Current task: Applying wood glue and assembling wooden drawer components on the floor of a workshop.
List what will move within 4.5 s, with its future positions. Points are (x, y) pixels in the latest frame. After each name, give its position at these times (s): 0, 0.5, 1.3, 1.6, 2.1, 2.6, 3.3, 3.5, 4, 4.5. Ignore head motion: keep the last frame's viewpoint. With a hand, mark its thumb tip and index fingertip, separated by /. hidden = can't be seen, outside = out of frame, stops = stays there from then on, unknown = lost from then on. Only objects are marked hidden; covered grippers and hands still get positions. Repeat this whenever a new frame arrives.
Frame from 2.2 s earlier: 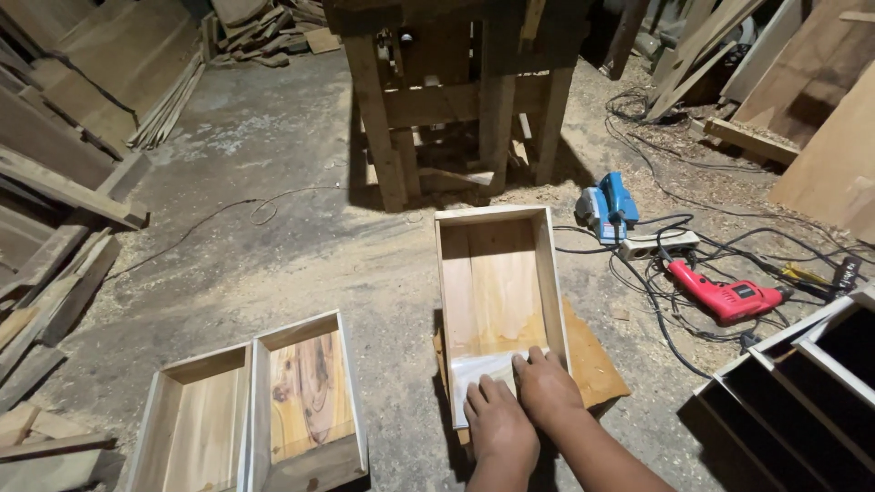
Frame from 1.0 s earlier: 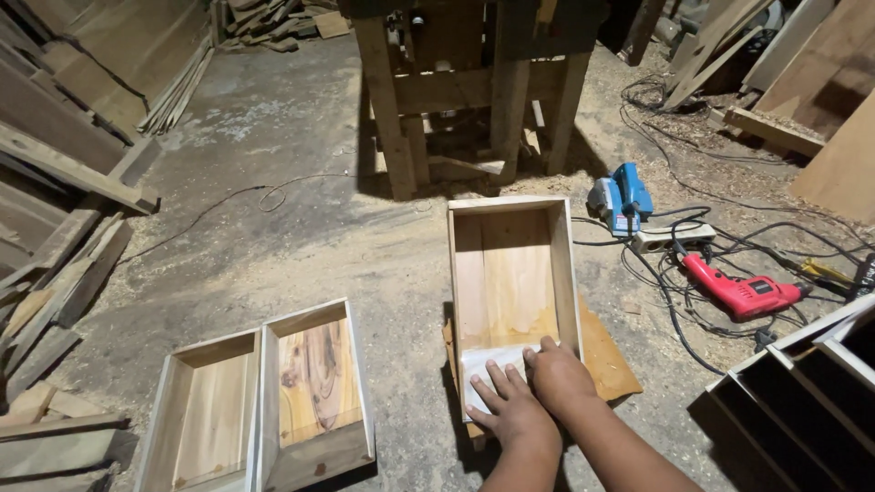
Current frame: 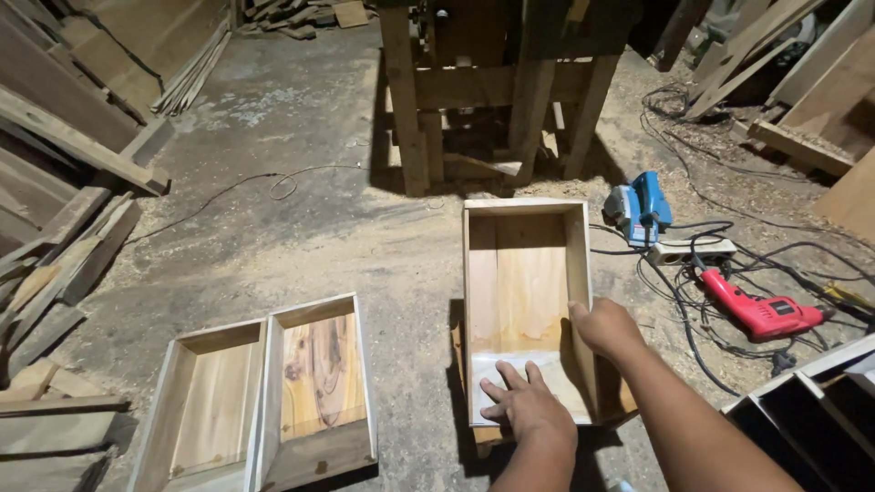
wooden drawer with pale base: (528, 309) (546, 306) (591, 331) (587, 334) (592, 333) (588, 334) (577, 366) stops
glossy translucent sheet: (524, 387) (534, 385) (513, 379) (505, 377) (507, 374) (507, 377) (479, 374) stops
left hand: (546, 404)/(524, 363) (565, 400)/(529, 359) (536, 401)/(518, 355) (533, 407)/(513, 351) (526, 418)/(513, 344) (548, 408)/(513, 341) (505, 426)/(499, 348) (504, 425)/(498, 353) (504, 430)/(496, 359) (516, 422)/(498, 352)
right hand: (576, 306)/(592, 316) (603, 322)/(609, 333) (600, 392)/(583, 422) (603, 396)/(584, 427) (605, 390)/(584, 425) (589, 404)/(564, 429) (553, 407)/(542, 467) (569, 450)/(589, 484) (541, 382)/(541, 386) (515, 383)/(531, 387)

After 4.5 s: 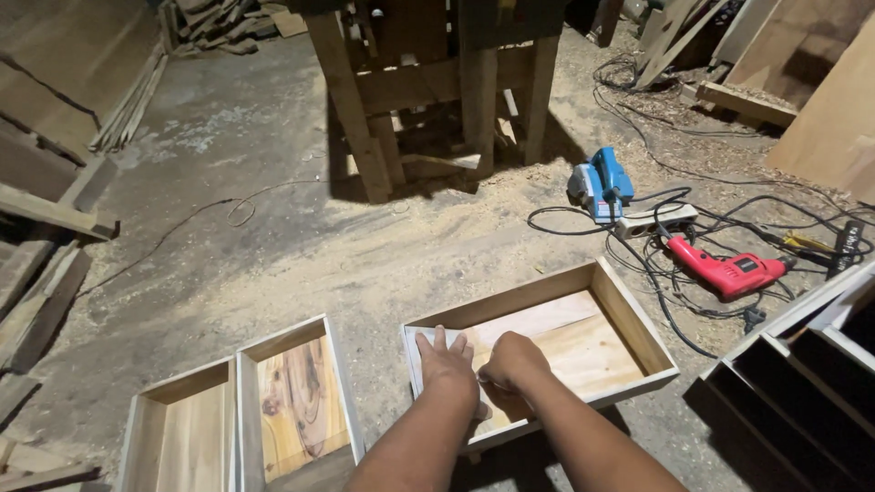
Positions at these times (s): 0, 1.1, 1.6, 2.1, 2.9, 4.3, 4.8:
left hand: (488, 418)/(465, 350) (478, 393)/(468, 348) (425, 452)/(447, 394) (464, 416)/(457, 365) (480, 423)/(467, 349) stops
right hand: (484, 378)/(500, 380) (508, 424)/(512, 403) (510, 418)/(513, 399) (509, 420)/(514, 396) (511, 418)/(516, 404) outside/(623, 458) outside/(599, 485)

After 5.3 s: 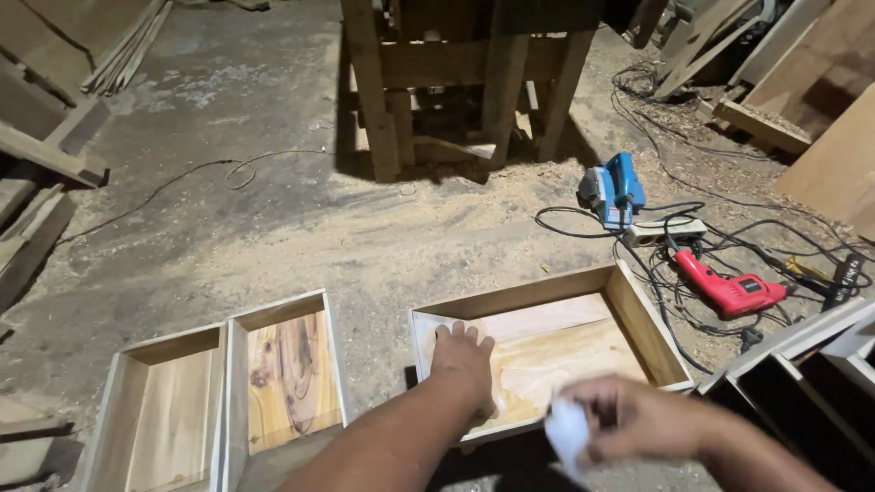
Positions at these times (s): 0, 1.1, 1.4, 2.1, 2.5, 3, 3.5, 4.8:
small white glue bottle: (566, 430) (524, 375) (523, 374) (524, 374) (524, 376) (533, 377) (549, 368) (540, 354)
left hand: (479, 414)/(476, 347) (486, 414)/(473, 334) (487, 416)/(473, 333) (488, 416)/(474, 337) (489, 414)/(471, 342) (490, 410)/(473, 358) (493, 410)/(479, 362) (497, 412)/(488, 362)
right hand: (590, 464)/(554, 433) (525, 382)/(518, 368) (523, 381)/(517, 367) (522, 378)/(517, 368) (523, 381)/(517, 371) (533, 384)/(521, 368) (551, 376)/(541, 359) (543, 361)/(540, 348)

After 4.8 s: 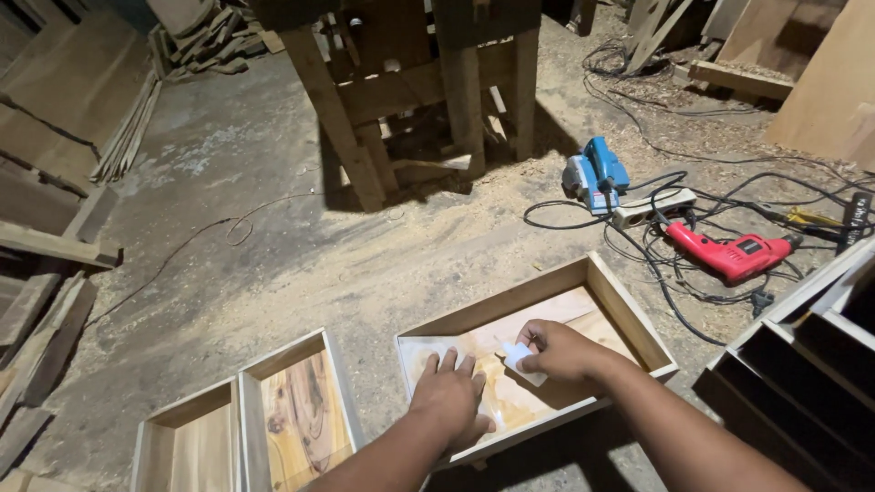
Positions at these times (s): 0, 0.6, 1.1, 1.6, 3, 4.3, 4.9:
small white glue bottle: (524, 362) (521, 360) (504, 346) (495, 341) stops
left hand: (489, 426)/(477, 377) (488, 426)/(473, 371) (489, 423)/(469, 360) stops
right hand: (528, 368)/(524, 356) (524, 366)/(521, 353) (507, 354)/(511, 345) (500, 346)/(504, 339) (493, 340)/(498, 340) stops

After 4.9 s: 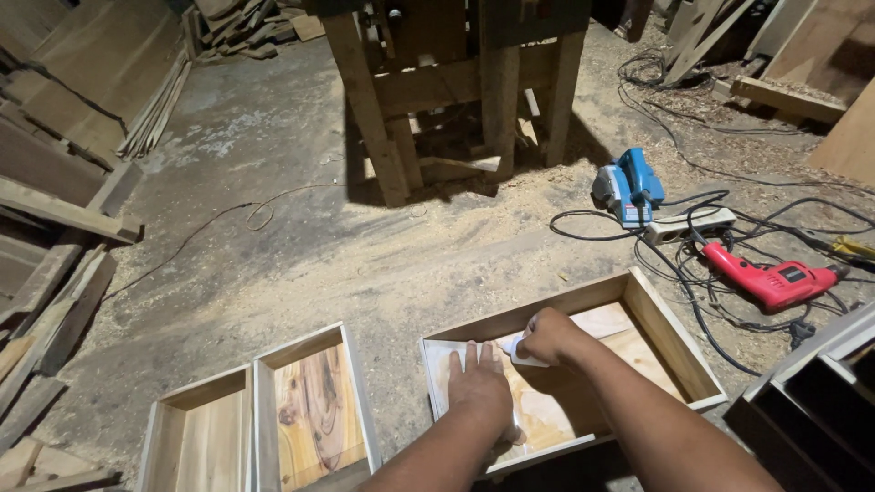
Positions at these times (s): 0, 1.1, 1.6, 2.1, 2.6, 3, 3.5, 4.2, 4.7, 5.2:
small white glue bottle: (521, 348) (543, 350) (570, 347) (585, 363) (586, 365) (587, 366) (584, 371) (583, 375) (583, 381) (574, 418)
left hand: (514, 443)/(493, 365) (515, 444)/(492, 368) (516, 444)/(493, 373) (521, 447)/(498, 361) (522, 442)/(498, 353) (517, 412)/(498, 364) (514, 397)/(495, 376) (511, 380)/(498, 370) (519, 423)/(501, 359) (525, 440)/(495, 366)
right hand: (524, 355)/(529, 354) (544, 351)/(550, 351) (571, 347)/(568, 346) (590, 368)/(577, 363) (592, 372)/(579, 365) (591, 372)/(579, 366) (591, 378)/(578, 371) (590, 381)/(579, 374) (592, 388)/(578, 380) (585, 431)/(574, 418)

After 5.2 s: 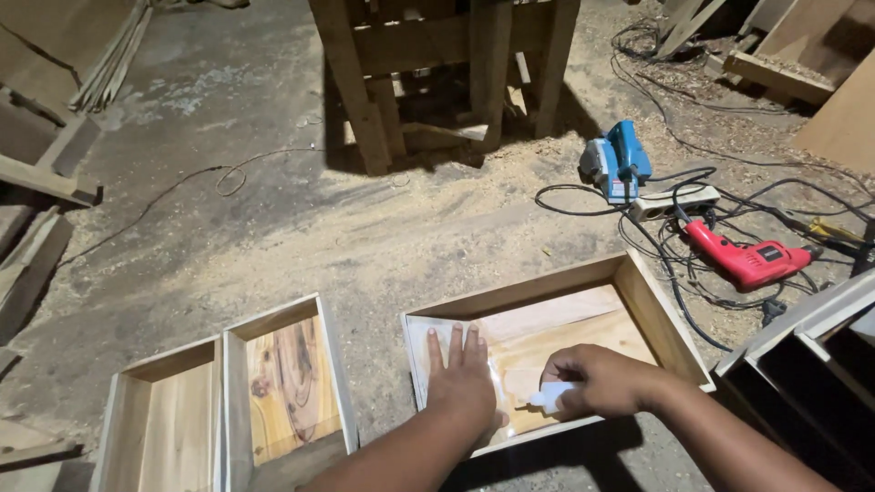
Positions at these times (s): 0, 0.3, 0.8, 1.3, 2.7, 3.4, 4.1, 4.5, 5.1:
small white glue bottle: (554, 398) (549, 403) (542, 401) (540, 404) (538, 406) (540, 407) (540, 407) (543, 407) (556, 387)
left hand: (502, 419)/(476, 344) (503, 426)/(477, 343) (501, 427)/(478, 343) (503, 425)/(475, 347) (459, 412)/(471, 345) (456, 410)/(472, 346) (470, 420)/(476, 342) (468, 414)/(474, 342) (485, 385)/(472, 343)
right hand: (564, 411)/(554, 398) (556, 415)/(549, 403) (552, 412)/(544, 402) (550, 412)/(540, 403) (548, 412)/(544, 406) (551, 413)/(546, 406) (552, 412)/(545, 408) (554, 413)/(549, 408) (568, 392)/(550, 391)

